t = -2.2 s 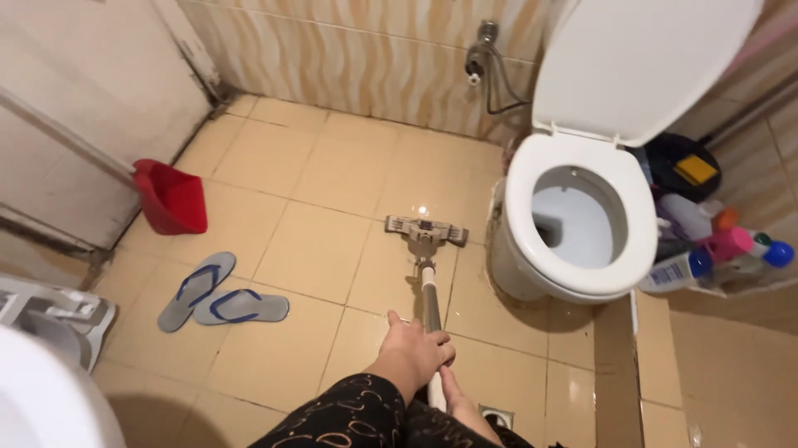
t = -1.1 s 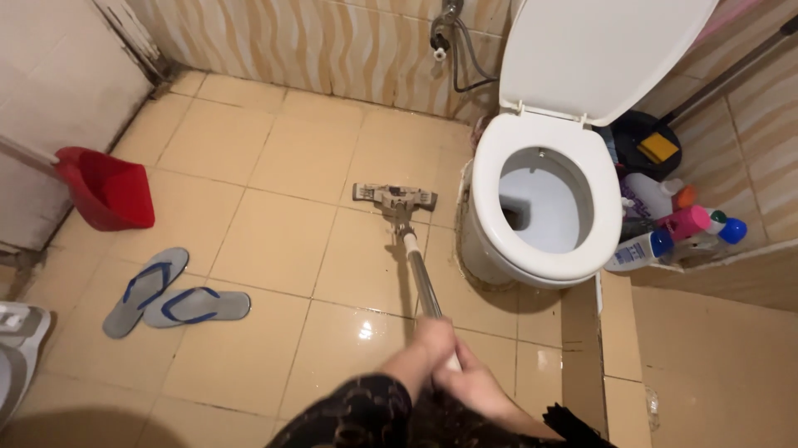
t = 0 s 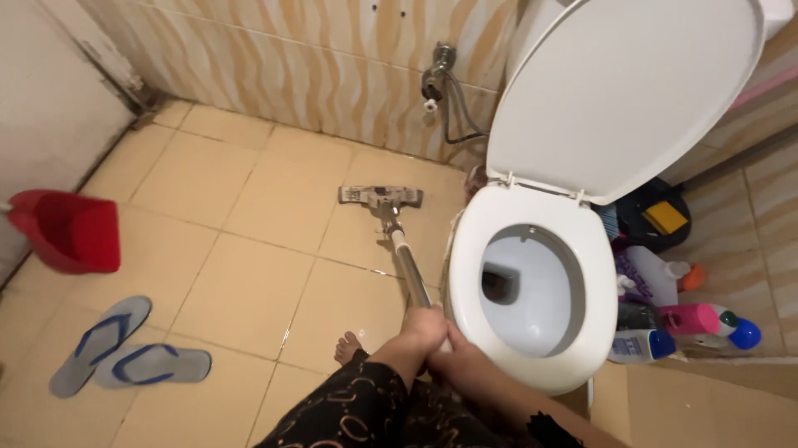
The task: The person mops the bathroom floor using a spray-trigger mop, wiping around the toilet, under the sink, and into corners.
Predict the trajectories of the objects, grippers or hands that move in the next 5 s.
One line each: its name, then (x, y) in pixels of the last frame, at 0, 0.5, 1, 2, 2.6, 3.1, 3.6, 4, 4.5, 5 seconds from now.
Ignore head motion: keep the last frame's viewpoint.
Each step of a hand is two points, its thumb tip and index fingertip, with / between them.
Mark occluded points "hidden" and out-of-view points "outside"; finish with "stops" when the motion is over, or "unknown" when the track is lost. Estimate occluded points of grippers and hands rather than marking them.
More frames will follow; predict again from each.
mop with metal pole and cream grip: (416, 289) (415, 167) (441, 101) (264, 96) outside outside (269, 7) (245, 151) outside outside
left hand: (438, 305)/(439, 321) (429, 204)/(441, 176) (468, 143)/(463, 132) (305, 122)/(297, 125) (335, 3)/(326, 17) outside (289, 32)/(291, 43) (264, 177)/(265, 186) (170, 2)/(164, 20) outside
right hand: (426, 358)/(437, 318) (443, 186)/(442, 171) (495, 60)/(501, 61) outside outside outside outside (282, 45)/(270, 59) outside outside

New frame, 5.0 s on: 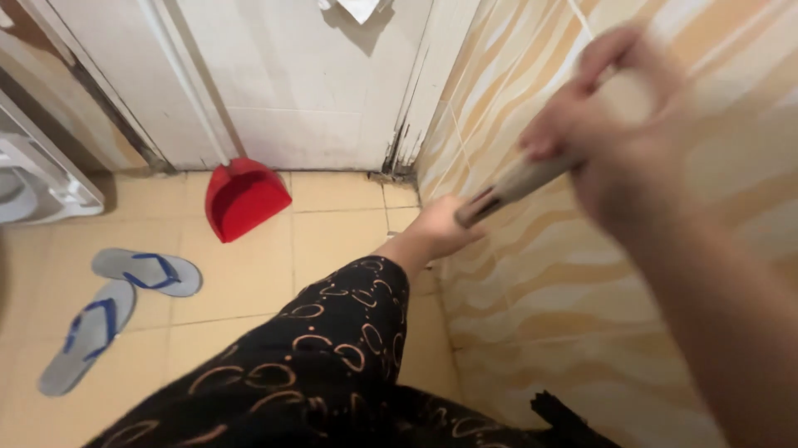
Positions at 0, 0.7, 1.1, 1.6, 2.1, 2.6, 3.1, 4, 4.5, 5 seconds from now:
mop with metal pole and cream grip: (459, 219) (352, 226) (343, 210) (383, 100) (283, 82) (180, 131) (177, 49) outside outside outside
grey flip-flop with blue strap: (147, 271) (147, 271) (147, 271) (147, 271) (147, 271) (147, 271) (147, 271) (9, 281) outside (25, 429)
grey flip-flop with blue strap: (87, 336) (87, 336) (87, 336) (87, 336) (87, 336) (87, 336) (87, 336) outside outside outside
left hand: (482, 237)/(474, 222) (361, 244)/(361, 236) (352, 233)/(346, 222) (408, 136)/(402, 126) (314, 117)/(318, 119) (214, 161)/(227, 150) (210, 86)/(213, 89) outside/(1, 148) (39, 124)/(47, 126) outside
right hand: (557, 108)/(592, 79) (441, 131)/(449, 119) (455, 109)/(455, 94) outside outside outside outside outside outside outside

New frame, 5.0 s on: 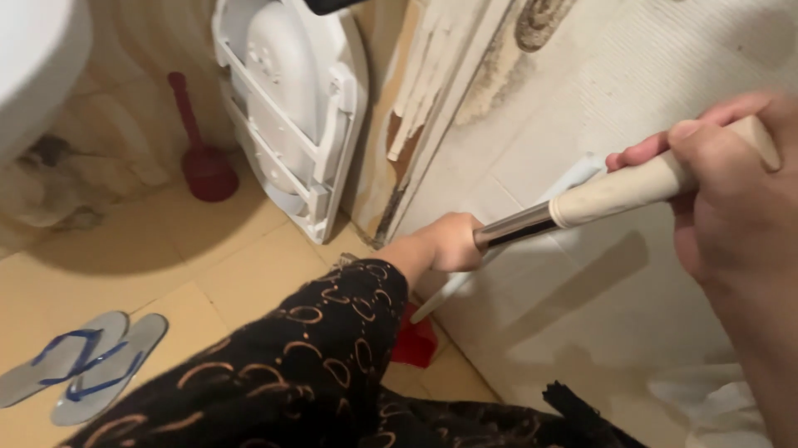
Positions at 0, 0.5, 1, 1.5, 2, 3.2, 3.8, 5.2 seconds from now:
mop with metal pole and cream grip: (476, 239) (469, 236) (445, 248) (292, 293) (383, 269) (260, 187) (98, 225) (295, 265)
left hand: (475, 258)/(477, 256) (464, 254)/(469, 246) (445, 259)/(449, 253) (302, 306)/(302, 290) (374, 281)/(388, 268) (284, 207)/(276, 198) (139, 246)/(117, 228) (300, 265)/(303, 240)
right hand: (688, 131)/(696, 119) (575, 192)/(569, 195) (562, 237)/(556, 236) (373, 325)/(367, 309) (477, 283)/(472, 262) (324, 171)/(318, 163) (157, 220)/(155, 212) (358, 225)/(350, 216)

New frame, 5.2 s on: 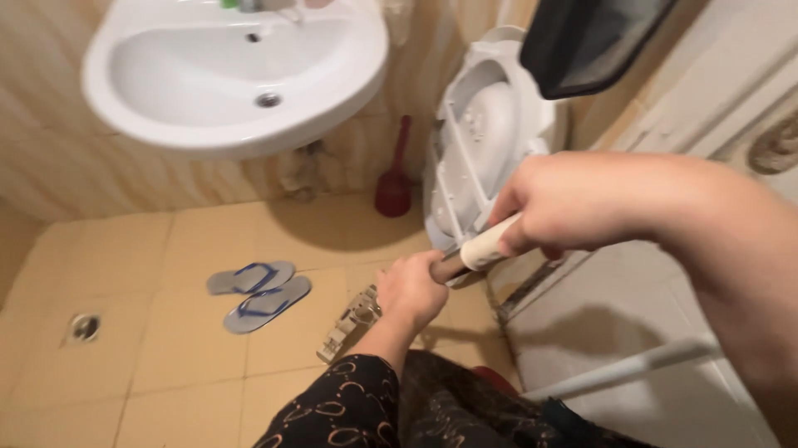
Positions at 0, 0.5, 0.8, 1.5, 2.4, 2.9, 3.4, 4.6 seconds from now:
mop with metal pole and cream grip: (436, 271) (274, 270) (200, 215) (194, 204) (75, 152) (4, 167) outside outside
left hand: (435, 278)/(446, 261) (296, 271)/(305, 260) (239, 228)/(243, 217) (223, 221)/(233, 218) (137, 158)/(145, 153) (48, 180)/(66, 182) (20, 161)/(52, 146) outside
right hand: (503, 250)/(498, 245) (315, 256)/(326, 239) (190, 205)/(225, 206) (179, 211)/(188, 202) (19, 122)/(46, 134) outside outside outside

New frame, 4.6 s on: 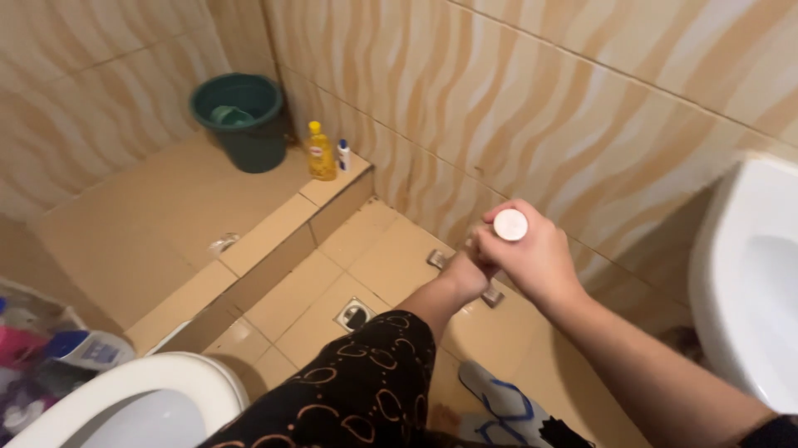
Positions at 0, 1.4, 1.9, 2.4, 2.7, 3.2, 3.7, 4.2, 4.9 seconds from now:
mop with metal pole and cream grip: (484, 253) (326, 68) (84, 66) outside outside outside outside outside outside
left hand: (497, 242)/(511, 235) (344, 66)/(325, 54) (68, 13)/(76, 35) outside outside outside outside outside outside
right hand: (483, 234)/(493, 226) (313, 36)/(309, 25) (122, 43)/(100, 26) (46, 125)/(37, 135) (67, 115)/(59, 118) (51, 55)/(66, 66) (46, 33)/(67, 39) outside outside

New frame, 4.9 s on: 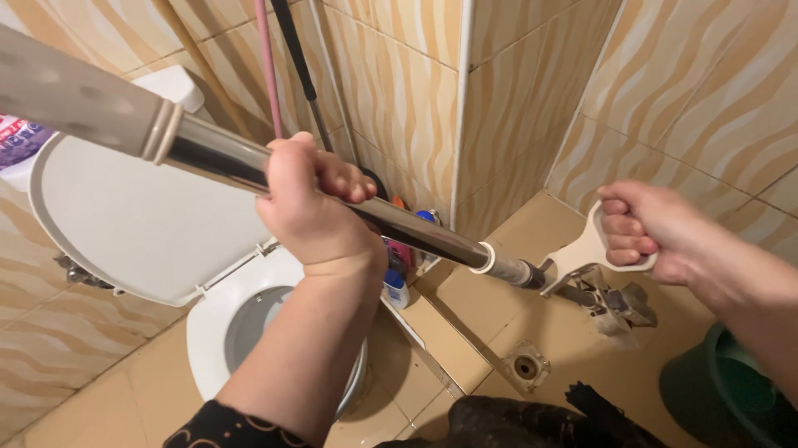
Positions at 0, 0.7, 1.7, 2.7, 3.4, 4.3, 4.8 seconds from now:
mop with metal pole and cream grip: (399, 224) (408, 220) (405, 219) (409, 220) (427, 209) (419, 168) (376, 194)
left hand: (296, 136)/(308, 166) (336, 141)/(346, 170) (332, 136)/(341, 163) (338, 141)/(345, 168) (375, 120)/(387, 146) (345, 60)/(358, 87) (341, 51)/(352, 94)
right hand: (604, 192)/(623, 208) (556, 207)/(573, 223) (549, 214)/(566, 227) (553, 215)/(567, 229) (573, 219)/(582, 232) (644, 234)/(641, 237) (420, 219)/(414, 153)

